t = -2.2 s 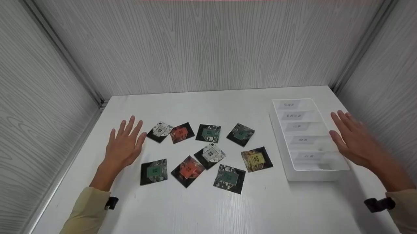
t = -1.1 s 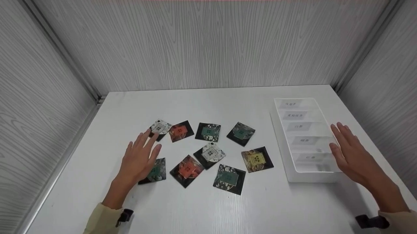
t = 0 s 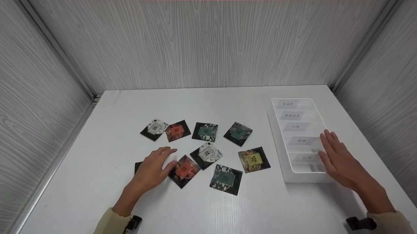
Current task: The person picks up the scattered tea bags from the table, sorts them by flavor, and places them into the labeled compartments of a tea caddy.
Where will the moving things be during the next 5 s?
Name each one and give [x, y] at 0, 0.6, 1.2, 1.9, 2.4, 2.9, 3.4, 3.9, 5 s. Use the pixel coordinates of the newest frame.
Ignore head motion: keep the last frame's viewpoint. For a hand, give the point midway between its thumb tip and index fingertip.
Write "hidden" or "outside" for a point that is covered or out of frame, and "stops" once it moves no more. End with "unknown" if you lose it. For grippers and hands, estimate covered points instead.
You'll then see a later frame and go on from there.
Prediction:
red tea bag: [184, 171] [184, 171] [184, 171] [186, 171] [184, 168] [182, 165] [184, 158] [188, 148] [208, 128]
left hand: [174, 153] [179, 156] [182, 158] [186, 163] [180, 158] [179, 156] [181, 150] [184, 140] [202, 121]

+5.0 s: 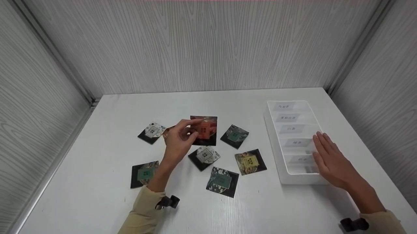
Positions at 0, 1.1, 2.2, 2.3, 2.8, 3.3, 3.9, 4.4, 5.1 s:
red tea bag: [203, 131] [235, 124] [274, 131] [276, 133] [286, 138] [293, 144] [301, 152] [301, 156] [298, 164]
left hand: [197, 124] [227, 116] [268, 122] [269, 123] [279, 130] [285, 135] [292, 144] [292, 148] [283, 142]

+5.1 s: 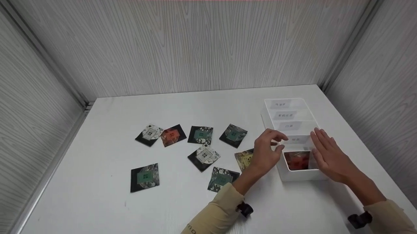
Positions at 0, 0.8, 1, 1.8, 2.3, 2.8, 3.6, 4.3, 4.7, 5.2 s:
yellow tea bag: [246, 160] [246, 160] [246, 160] [246, 160] [255, 158] [253, 157] [258, 137] [250, 123] [242, 120] [250, 118]
left hand: [283, 140] [261, 141] [258, 142] [252, 148] [250, 159] [247, 155] [251, 134] [243, 122] [241, 118] [244, 113]

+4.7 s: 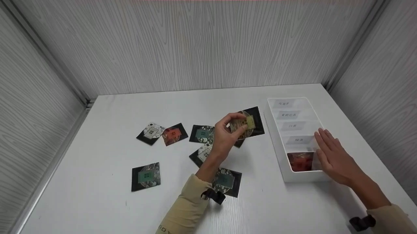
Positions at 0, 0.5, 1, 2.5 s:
yellow tea bag: [248, 124] [251, 121] [262, 113] [273, 99]
left hand: [243, 118] [247, 113] [258, 105] [269, 94]

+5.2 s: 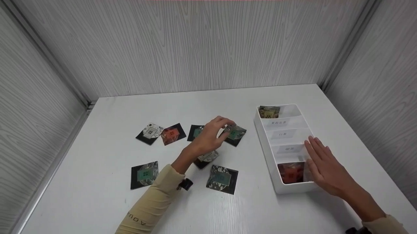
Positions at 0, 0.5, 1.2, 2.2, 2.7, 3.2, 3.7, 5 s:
green tea bag with white flowers: [222, 179] [222, 179] [222, 179] [223, 180] [224, 167] [221, 162] [223, 153] [250, 117]
left hand: [230, 126] [217, 140] [215, 160] [215, 172] [219, 161] [218, 152] [221, 146] [247, 108]

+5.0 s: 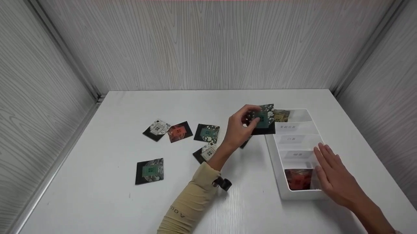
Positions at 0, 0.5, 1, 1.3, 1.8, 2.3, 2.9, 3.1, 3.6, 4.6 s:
green tea bag with white flowers: [260, 120] [269, 116] [281, 114] [286, 114] [287, 118] [282, 128] stops
left hand: [257, 111] [265, 106] [277, 107] [281, 108] [281, 111] [280, 113] [267, 115] [260, 116] [242, 117] [241, 129]

